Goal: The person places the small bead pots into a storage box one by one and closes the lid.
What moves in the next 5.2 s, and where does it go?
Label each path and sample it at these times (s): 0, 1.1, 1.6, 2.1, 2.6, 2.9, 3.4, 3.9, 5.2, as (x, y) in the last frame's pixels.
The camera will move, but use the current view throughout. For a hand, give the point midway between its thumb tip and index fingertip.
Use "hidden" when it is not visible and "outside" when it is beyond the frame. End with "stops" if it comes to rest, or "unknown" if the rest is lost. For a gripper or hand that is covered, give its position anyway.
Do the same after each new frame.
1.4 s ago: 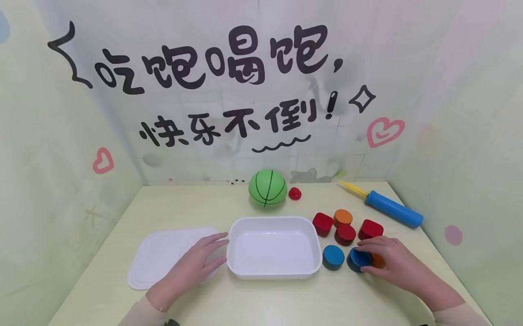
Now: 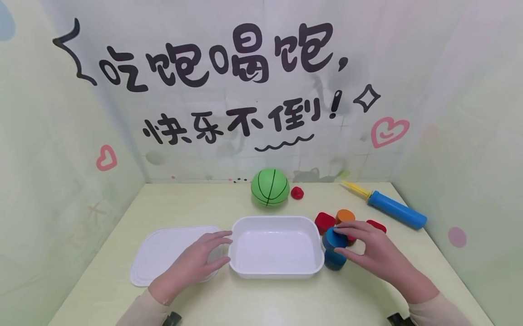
round blue bead pot: (334, 240) (260, 237) (248, 238) stops
right hand: (338, 245) (258, 239) (246, 239) (244, 240) (248, 242) (264, 245) (299, 254) (333, 256) (336, 260)

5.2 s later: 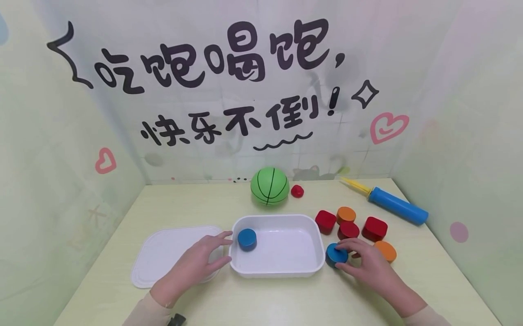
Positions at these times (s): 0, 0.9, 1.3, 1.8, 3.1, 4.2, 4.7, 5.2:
round blue bead pot: (337, 255) (336, 235) (310, 238) (281, 248) (250, 261) stops
right hand: (337, 258) (338, 241) (312, 242) (281, 252) (251, 265) (301, 253) (334, 259) (365, 251)

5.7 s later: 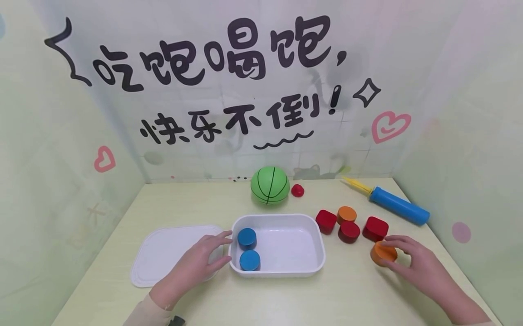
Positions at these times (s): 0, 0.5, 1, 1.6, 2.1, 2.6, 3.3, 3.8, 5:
round orange bead pot: (383, 254) (384, 254) (377, 256) (346, 245) (327, 239) (293, 241) (272, 237) stops
right hand: (382, 256) (387, 259) (380, 260) (350, 249) (329, 244) (295, 246) (272, 239) (269, 240) (316, 242)

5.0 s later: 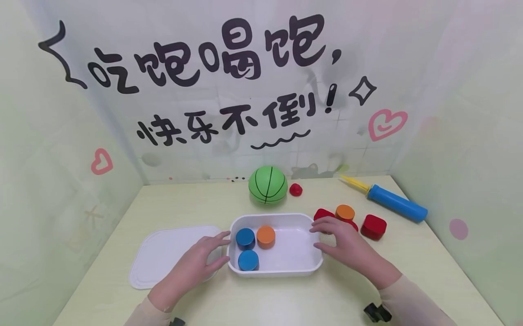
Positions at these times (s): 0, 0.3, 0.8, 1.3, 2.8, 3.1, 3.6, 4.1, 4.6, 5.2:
square red bead pot: (373, 226) (373, 226) (373, 226) (374, 227) (364, 230) (346, 233) (319, 239) (291, 251) (275, 255) (269, 258)
right hand: (314, 241) (334, 240) (365, 230) (375, 230) (370, 234) (352, 237) (326, 245) (296, 256) (279, 259) (272, 262)

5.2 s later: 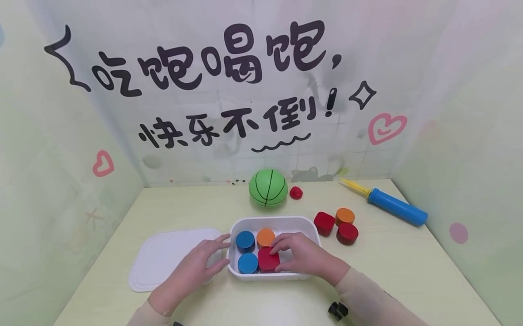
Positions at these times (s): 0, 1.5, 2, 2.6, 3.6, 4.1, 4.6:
round red bead pot: (347, 234) (347, 234) (347, 234) (347, 234) (348, 234) (342, 230) (319, 227)
right hand: (272, 265) (320, 240) (346, 236) (354, 234) (351, 236) (346, 234) (321, 232)

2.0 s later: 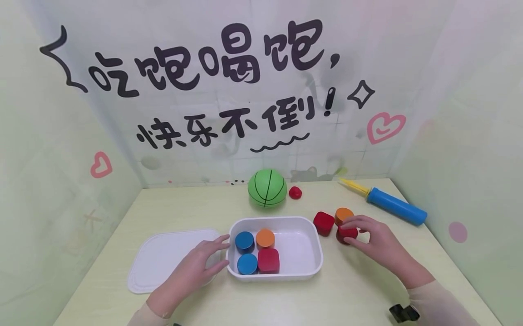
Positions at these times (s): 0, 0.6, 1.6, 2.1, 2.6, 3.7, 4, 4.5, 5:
round red bead pot: (346, 234) (346, 234) (347, 234) (341, 230) (318, 227) (286, 237) stops
right hand: (345, 236) (354, 234) (351, 236) (345, 234) (321, 232) (287, 240) (286, 241) (293, 234) (313, 222)

